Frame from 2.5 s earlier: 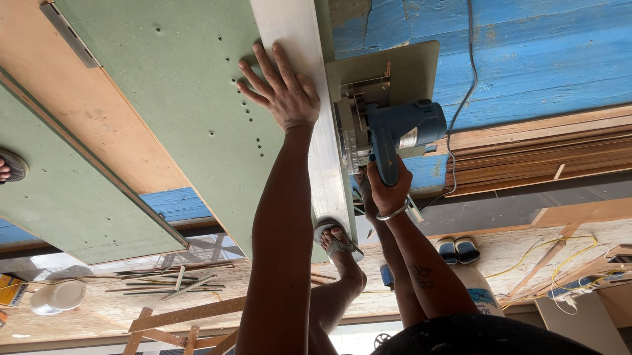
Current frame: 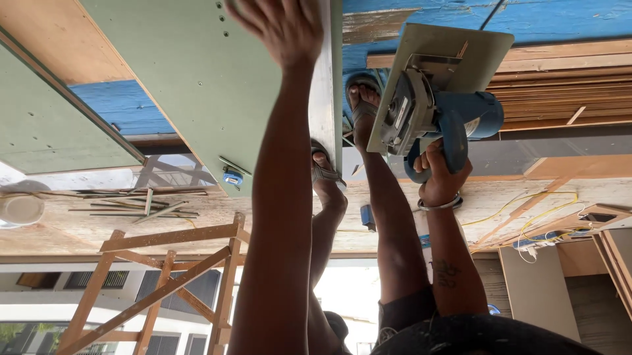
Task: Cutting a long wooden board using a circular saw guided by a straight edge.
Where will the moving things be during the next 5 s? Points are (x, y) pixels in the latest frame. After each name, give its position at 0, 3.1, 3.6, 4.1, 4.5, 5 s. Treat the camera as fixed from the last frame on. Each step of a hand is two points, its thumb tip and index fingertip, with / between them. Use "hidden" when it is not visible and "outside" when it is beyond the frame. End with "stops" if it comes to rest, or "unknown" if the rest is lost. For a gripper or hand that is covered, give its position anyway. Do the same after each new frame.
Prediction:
blue circular saw with green base plate: (444, 110) (399, 165) (399, 160) (398, 154) (401, 144) (402, 135)
right hand: (431, 147)/(434, 147) (380, 199)/(384, 196) (380, 194)/(385, 190) (380, 189)/(385, 187) (381, 181)/(387, 177) (383, 171)/(387, 167)

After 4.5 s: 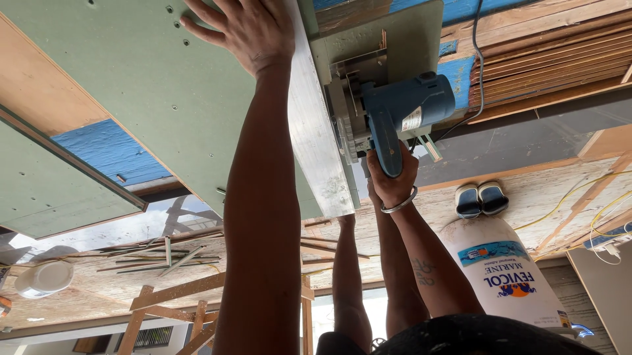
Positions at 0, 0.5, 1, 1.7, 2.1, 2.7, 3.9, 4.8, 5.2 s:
blue circular saw with green base plate: (385, 102) (382, 87) (380, 73) (376, 56) (375, 43) (372, 23) (418, 53) (391, 128) (385, 116)
right hand: (371, 154)/(377, 148) (368, 139)/(374, 134) (367, 127)/(372, 122) (362, 113)/(369, 109) (360, 102)/(366, 99) (357, 86)/(364, 82) (398, 111)/(402, 106) (380, 178)/(387, 174) (372, 165)/(378, 158)

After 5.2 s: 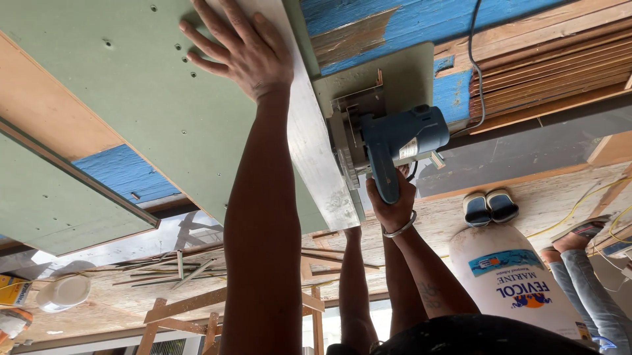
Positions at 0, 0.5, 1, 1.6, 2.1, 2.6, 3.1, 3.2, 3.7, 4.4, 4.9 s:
blue circular saw with green base plate: (381, 133) (372, 92) (364, 51) (354, 6) outside outside outside outside outside outside outside
left hand: (254, 18)/outside (254, 14)/outside (253, 18)/outside (253, 19)/outside (254, 21)/outside (248, 16)/outside (250, 15)/outside (250, 14)/outside (249, 10)/outside (255, 15)/outside (267, 17)/outside
right hand: (369, 181)/(376, 174) (362, 149)/(368, 145) (352, 110)/(359, 106) (342, 71)/(350, 73) (339, 61)/(345, 63) (335, 50)/(341, 50) (333, 24)/(337, 28) (332, 20)/(336, 24) outside (429, 43)/(436, 31) (457, 49)/(465, 42)

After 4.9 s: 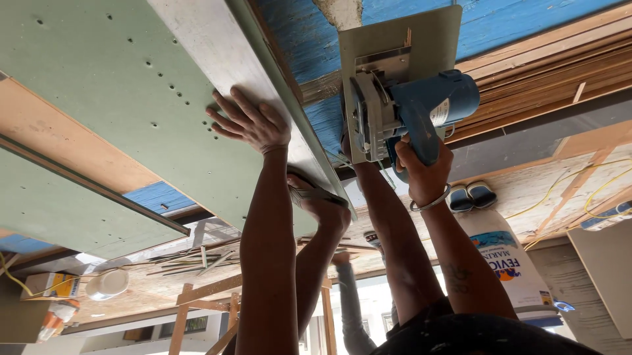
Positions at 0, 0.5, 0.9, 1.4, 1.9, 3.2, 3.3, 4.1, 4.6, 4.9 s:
blue circular saw with green base plate: (407, 97) (427, 103) (451, 106) (432, 110) (332, 110) (302, 97) (299, 92) (287, 63) (283, 68) (282, 68)
left hand: (260, 104)/(231, 89) (280, 95)/(247, 80) (307, 112)/(303, 93) (274, 69)/(271, 41) outside outside outside outside outside outside
right hand: (400, 145)/(404, 141) (417, 148)/(422, 144) (438, 143)/(442, 140) (419, 152)/(423, 149) (326, 166)/(333, 162) (295, 150)/(301, 145) (293, 146)/(299, 142) (281, 125)/(287, 120) (275, 128)/(283, 125) (269, 131)/(282, 114)

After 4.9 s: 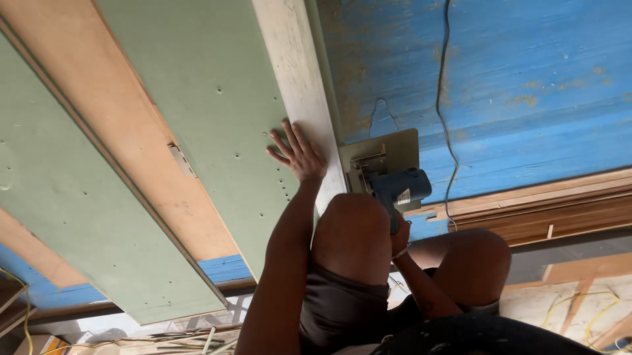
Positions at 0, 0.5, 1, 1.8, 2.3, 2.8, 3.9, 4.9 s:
blue circular saw with green base plate: (385, 182) (380, 183) (377, 181) (376, 171) (377, 176) (386, 177) (387, 165) (389, 140)
left hand: (310, 141)/(292, 123) (307, 144)/(288, 125) (307, 146)/(287, 127) (306, 146)/(287, 128) (308, 151)/(290, 136) (311, 147)/(292, 130) (294, 78)/(270, 62) (296, 71)/(272, 55)
right hand: (373, 215)/(380, 207) (368, 220)/(375, 207) (364, 220)/(374, 204) (365, 209)/(369, 204) (364, 209)/(370, 205) (371, 207)/(376, 205) (373, 196)/(377, 194) (375, 173)/(378, 169)

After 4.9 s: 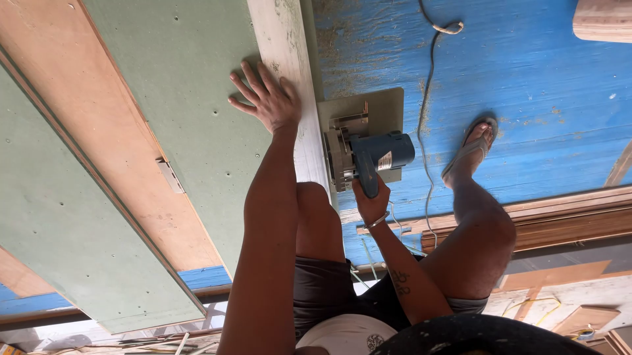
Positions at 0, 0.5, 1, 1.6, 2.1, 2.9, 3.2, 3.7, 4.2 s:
blue circular saw with green base plate: (367, 149) (367, 145) (368, 140) (368, 133) (368, 123) (369, 110) (370, 105) (370, 98) (371, 92)
right hand: (354, 180)/(358, 177) (354, 176)/(357, 174) (355, 171)/(357, 170) (354, 162)/(356, 162) (354, 154)/(357, 154) (355, 142)/(358, 143) (355, 137)/(357, 138) (355, 130)/(356, 131) (356, 124)/(357, 125)

